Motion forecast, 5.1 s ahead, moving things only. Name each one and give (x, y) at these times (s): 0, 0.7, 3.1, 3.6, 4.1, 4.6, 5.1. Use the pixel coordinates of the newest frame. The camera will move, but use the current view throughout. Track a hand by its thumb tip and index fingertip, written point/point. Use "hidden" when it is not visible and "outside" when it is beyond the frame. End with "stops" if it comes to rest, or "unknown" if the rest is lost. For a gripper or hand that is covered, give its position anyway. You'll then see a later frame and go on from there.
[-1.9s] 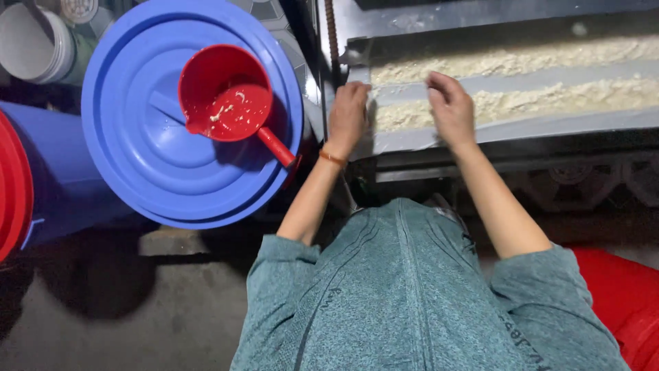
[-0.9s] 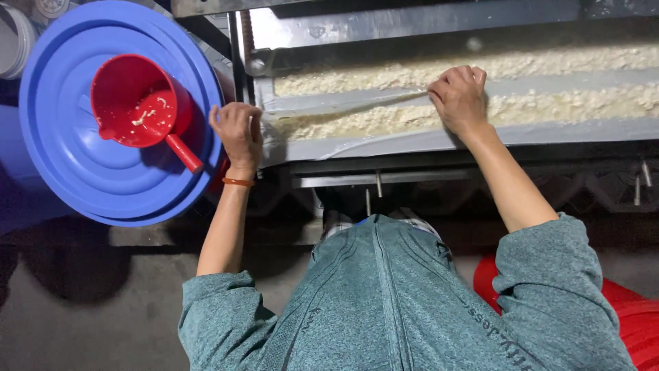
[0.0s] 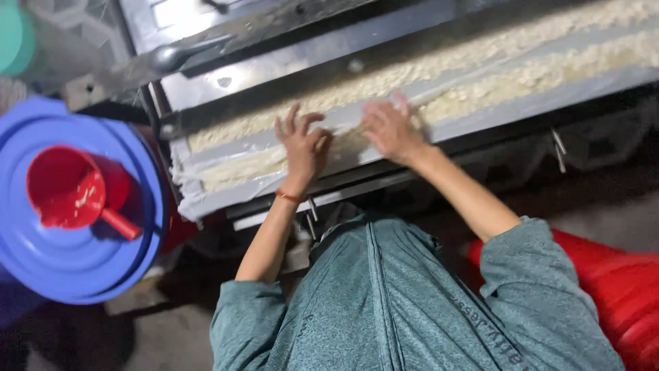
white cheesecloth liner: (453, 105) (430, 120) (381, 130) (415, 138) stops
white cheesecloth liner: (427, 67) (427, 67) (427, 67) (354, 99) (346, 102) (341, 99) (378, 86)
left hand: (331, 136)/(329, 138) (311, 140)/(314, 139) (178, 220)/(177, 216) (141, 163)/(140, 165) (120, 157)/(119, 157) (125, 154)/(122, 155) (285, 121)/(279, 122)
right hand: (359, 131)/(364, 122) outside unknown

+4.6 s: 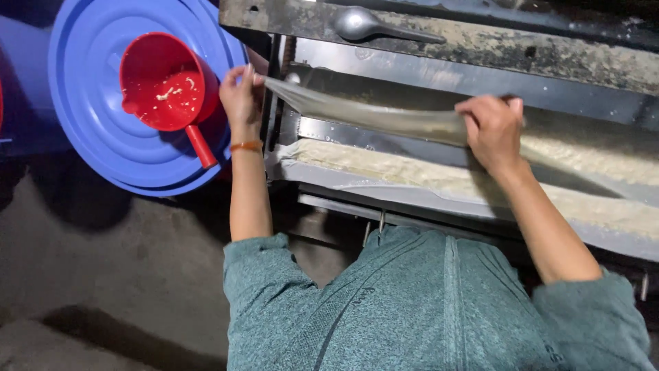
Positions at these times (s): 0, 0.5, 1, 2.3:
white cheesecloth liner: (505, 137) (518, 144) (508, 136) (476, 131)
left hand: (250, 67)/(246, 66) (433, 126)/(429, 126) (548, 142)/(549, 126) outside
right hand: (464, 114)/(458, 113) (483, 141)/(490, 128) (570, 132)/(573, 135) outside

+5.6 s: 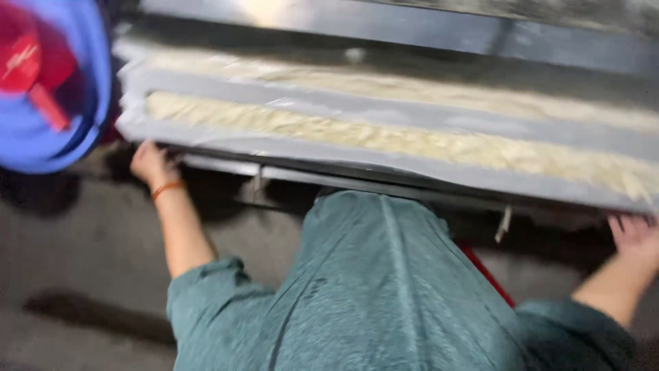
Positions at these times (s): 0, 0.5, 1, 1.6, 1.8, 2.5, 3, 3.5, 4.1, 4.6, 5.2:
white cheesecloth liner: (386, 141) (424, 148) (392, 137) (368, 131) (365, 128) (431, 145) (445, 158) (411, 156) (434, 140) (450, 148) (518, 156)
left hand: (149, 142)/(154, 148) (147, 136)/(144, 135) (147, 109)/(147, 104) (146, 89)/(143, 91) (149, 84)/(145, 87) (135, 95)/(133, 88) (125, 94)/(124, 90) (175, 135)/(156, 113) (383, 105)/(377, 98) (379, 161)/(383, 152) (478, 111)/(472, 124)
right hand: (640, 231)/(635, 205) outside (551, 123)/(576, 98) (331, 127)/(329, 126) (390, 124)/(389, 126) (653, 191)/(655, 188) outside unknown

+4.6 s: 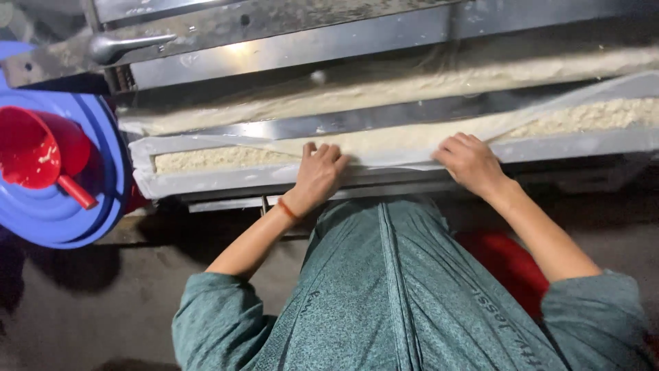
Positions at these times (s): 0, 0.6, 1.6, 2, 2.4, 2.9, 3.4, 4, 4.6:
white cheesecloth liner: (396, 144) (456, 136) (464, 140) (509, 118) (545, 134) (535, 129) (510, 132) (462, 135) (475, 135)
left hand: (349, 171)/(350, 162) (417, 105)/(415, 117) (610, 70)/(628, 49) outside (631, 97)/(634, 105) outside (566, 157)/(571, 149) (560, 153)/(556, 153) (576, 145)/(575, 141)
right hand: (437, 153)/(440, 158) (574, 94)/(568, 92) outside outside (622, 153)/(614, 147) outside (646, 160)/(644, 162) (632, 152)/(623, 156) (656, 144)/outside

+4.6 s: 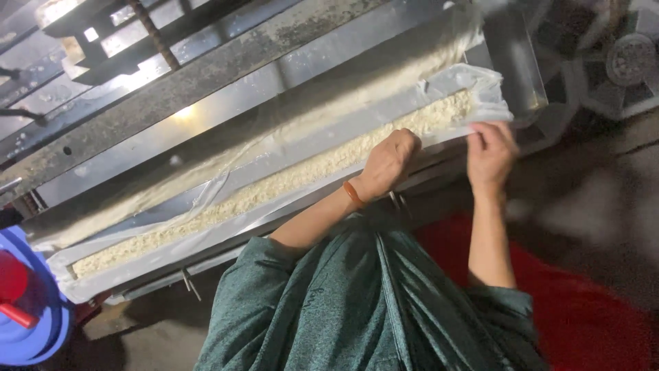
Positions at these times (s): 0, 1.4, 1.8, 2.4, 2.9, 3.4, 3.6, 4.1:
white cheesecloth liner: (291, 178) (248, 180) (244, 187) (184, 228) (116, 253) (89, 287) stops
left hand: (410, 147)/(409, 144) (98, 279)/(99, 275) (39, 267)/(35, 261) (49, 279)/(55, 280) (53, 295)/(54, 300) (82, 287)/(86, 286) (73, 292)/(71, 287) (57, 300)/(56, 292)

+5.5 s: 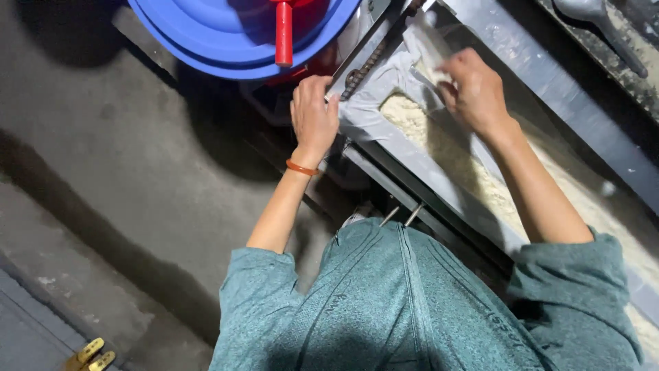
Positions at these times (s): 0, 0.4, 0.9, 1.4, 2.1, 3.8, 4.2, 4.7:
white cheesecloth liner: (520, 227) (554, 252) (539, 242) (539, 241) (554, 248) (530, 263) (512, 232) (512, 232)
left hand: (335, 97)/(330, 80) (427, 82)/(423, 84) (392, 114)/(394, 115) (392, 84)/(399, 83) (379, 66)/(385, 63) (423, 87)/(442, 72) (455, 258)/(489, 247) (253, 94)/(250, 63)
right hand: (443, 84)/(439, 68) (449, 105)/(452, 106) (425, 141)/(423, 118) (471, 155)/(474, 153) (646, 269)/(638, 262) outside (551, 327)/(579, 318) (405, 145)/(415, 123)

